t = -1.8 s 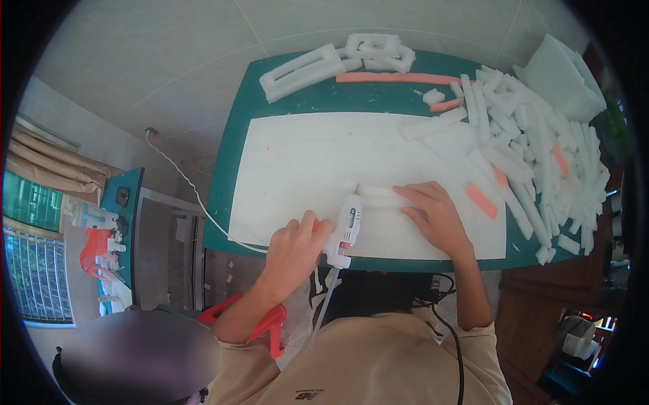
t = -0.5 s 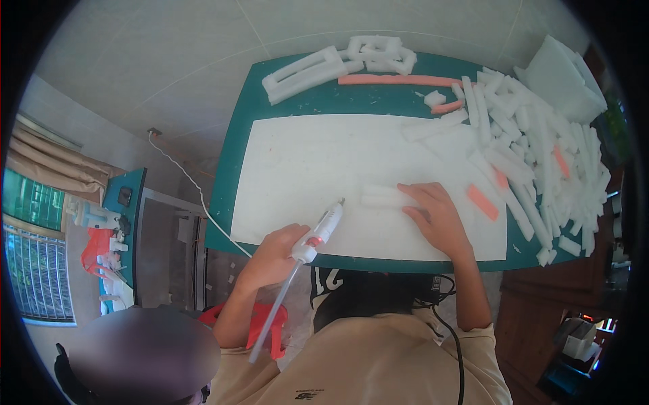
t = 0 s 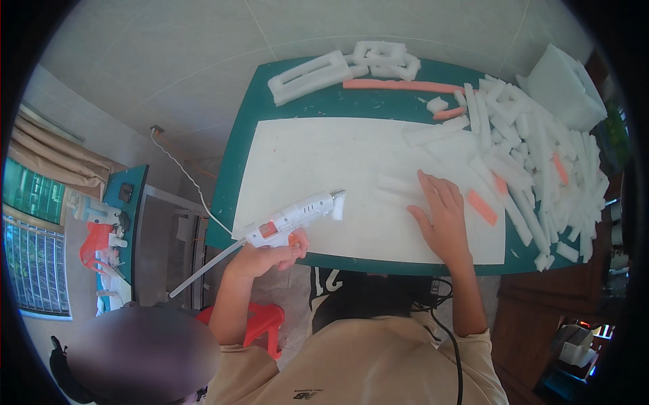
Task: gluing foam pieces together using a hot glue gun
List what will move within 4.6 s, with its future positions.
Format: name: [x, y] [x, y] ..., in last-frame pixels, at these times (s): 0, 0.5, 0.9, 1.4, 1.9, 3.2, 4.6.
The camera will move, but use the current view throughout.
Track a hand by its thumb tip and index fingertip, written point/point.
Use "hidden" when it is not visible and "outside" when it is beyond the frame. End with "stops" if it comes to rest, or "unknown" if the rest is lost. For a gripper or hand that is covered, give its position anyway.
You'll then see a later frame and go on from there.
white hot glue gun: [291, 219] [311, 230] [321, 237] [335, 250] [339, 244] [348, 250] [306, 205]
left hand: [299, 254]/[301, 246] [313, 259]/[316, 254] [320, 259]/[322, 252] [303, 260]/[319, 242] [299, 248]/[314, 236] [309, 253]/[322, 240] [311, 228]/[312, 221]
right hand: [414, 208]/[420, 178] [365, 230]/[371, 219] [369, 230]/[381, 219] [385, 229]/[406, 222] [387, 232]/[392, 225] [392, 233]/[390, 222] [425, 213]/[426, 186]

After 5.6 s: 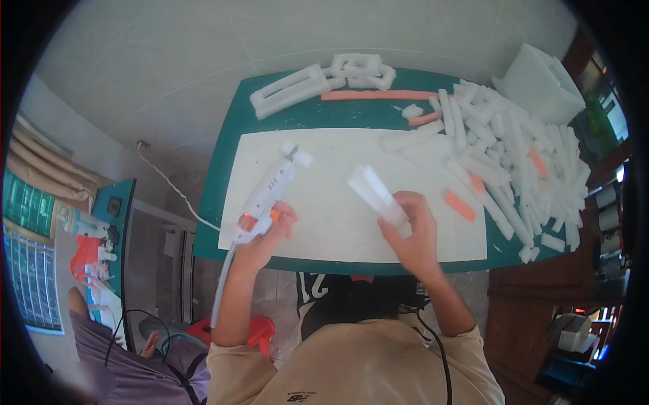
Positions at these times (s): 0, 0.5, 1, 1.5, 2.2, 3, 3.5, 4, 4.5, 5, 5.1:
white hot glue gun: [267, 194] [273, 162] [285, 165] [321, 177] [310, 237] [316, 232] [317, 235] stops
white foam strip: [377, 196] [355, 203] [342, 215] [343, 224] [368, 189] [360, 181] [358, 186] stops
left hand: [289, 220]/[287, 211] [304, 185]/[296, 178] [319, 201]/[305, 186] [334, 220]/[327, 198] [318, 253]/[315, 249] [321, 249]/[318, 245] [321, 252]/[317, 245] stops
right hand: [381, 222]/[393, 204] [373, 224]/[374, 215] [359, 242]/[361, 217] [354, 238]/[347, 218] [367, 207]/[378, 187] [361, 200]/[370, 180] [360, 205]/[367, 182] stops

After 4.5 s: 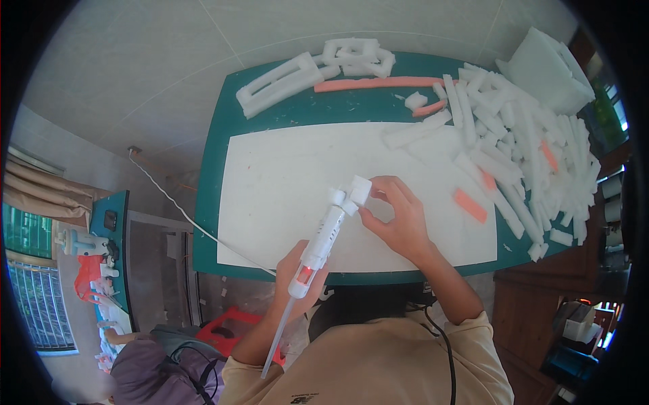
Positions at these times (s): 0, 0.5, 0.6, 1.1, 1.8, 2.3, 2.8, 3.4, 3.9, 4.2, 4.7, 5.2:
white hot glue gun: [320, 244] [321, 245] [322, 244] [320, 246] [322, 247] [323, 245] [325, 244] [327, 245] [331, 243] [332, 244] [334, 243] [338, 242]
left hand: [325, 262]/[320, 254] [324, 263]/[321, 256] [324, 263]/[321, 256] [326, 262]/[322, 258] [328, 261]/[324, 257] [329, 259]/[326, 253] [329, 260]/[325, 254] [331, 258]/[327, 253] [334, 259]/[331, 251] stops

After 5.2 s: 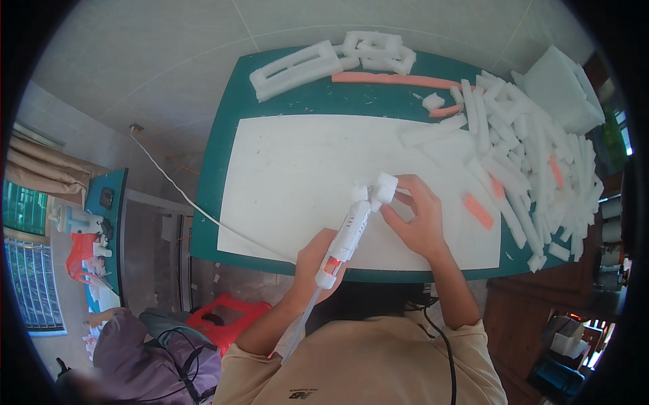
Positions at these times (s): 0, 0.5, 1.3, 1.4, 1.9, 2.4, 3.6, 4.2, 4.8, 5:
white hot glue gun: [346, 236] [348, 236] [350, 235] [350, 235] [352, 234] [326, 241] [305, 210] [310, 211] [292, 201] [295, 204]
white foam strip: [384, 188] [386, 188] [390, 185] [391, 186] [393, 185] [392, 181] [393, 178] [387, 180] [401, 198] [398, 199]
left hand: [344, 250]/[340, 246] [347, 250]/[340, 247] [344, 252]/[344, 241] [344, 252]/[344, 241] [346, 252]/[344, 242] [332, 249]/[327, 244] [322, 231]/[321, 225] [323, 234]/[321, 226] [300, 220]/[297, 216] [302, 222]/[300, 219]
right hand: [382, 206]/[387, 185] [385, 206]/[390, 186] [387, 204]/[394, 184] [387, 203]/[394, 184] [389, 203]/[396, 184] [388, 201]/[395, 183] [393, 193]/[392, 172] [389, 196]/[390, 172] [408, 205]/[407, 184] [401, 218]/[407, 187]

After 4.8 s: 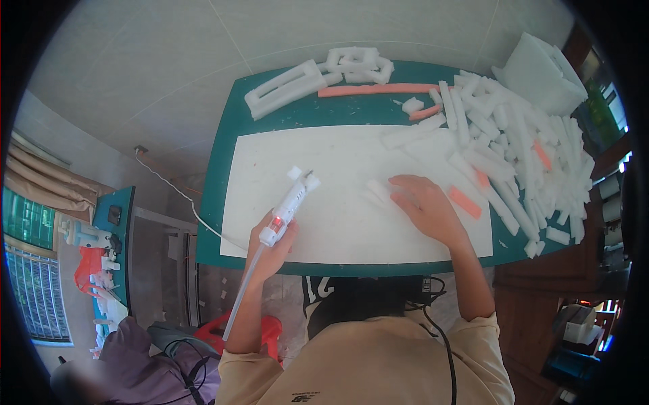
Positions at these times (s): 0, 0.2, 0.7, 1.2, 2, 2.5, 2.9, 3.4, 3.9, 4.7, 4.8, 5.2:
white hot glue gun: [287, 208] [290, 210] [300, 222] [287, 227] [280, 225] [281, 226] [312, 240] [332, 242] [347, 239] [350, 237] stops
white foam strip: [387, 197] [385, 199] [388, 200] [380, 192] [370, 210] [372, 204] [374, 200] [372, 201] [361, 199] stops
white foam strip: hidden hidden hidden [386, 183] [397, 175] [403, 170] [402, 158] stops
left hand: [295, 224]/[292, 221] [297, 226]/[295, 224] [301, 236]/[296, 233] [296, 239]/[291, 236] [294, 235]/[291, 234] [295, 237]/[292, 235] [309, 252]/[306, 244] [319, 256]/[317, 238] [315, 246]/[324, 235] [324, 244]/[328, 238] stops
right hand: [394, 204]/[393, 184] [389, 217]/[392, 187] [395, 210]/[396, 187] [393, 199]/[393, 180] [389, 221]/[389, 197] [408, 195]/[411, 178] [378, 208]/[385, 192] [390, 216]/[391, 194] [385, 216]/[390, 198] stops

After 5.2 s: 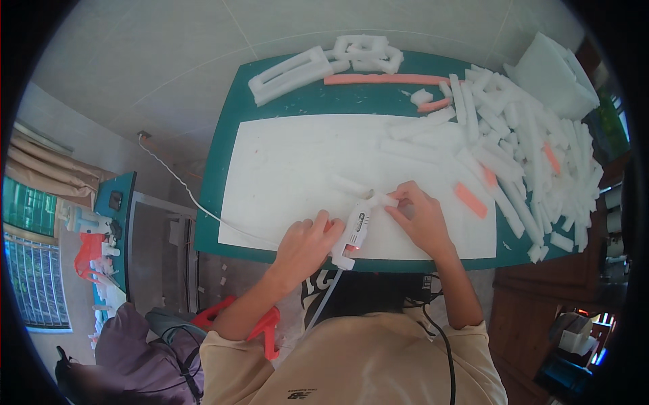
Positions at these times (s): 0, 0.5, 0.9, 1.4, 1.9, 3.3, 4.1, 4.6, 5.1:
white hot glue gun: [354, 230] [353, 230] [354, 228] [339, 234] [285, 195] [289, 186] stops
white foam strip: [364, 190] [364, 191] [365, 191] [366, 190] [369, 190] [355, 209] [365, 210] [366, 211] [373, 215]
white foam strip: hidden hidden hidden hidden hidden [355, 214] [363, 217] [355, 226] [360, 236]
left hand: [326, 235]/[331, 228] [326, 234]/[330, 228] [326, 237]/[331, 229] [307, 244]/[316, 233] [262, 218]/[267, 193] [323, 217]/[321, 208] [325, 234]/[332, 226] [317, 244]/[329, 237] [320, 249]/[334, 247]
right hand: [389, 210]/[397, 196] [391, 210]/[400, 197] [391, 209]/[401, 197] [390, 208]/[401, 195] [392, 204]/[399, 190] [388, 214]/[389, 204] [395, 208]/[394, 198] [406, 210]/[404, 203] [413, 217]/[413, 218]

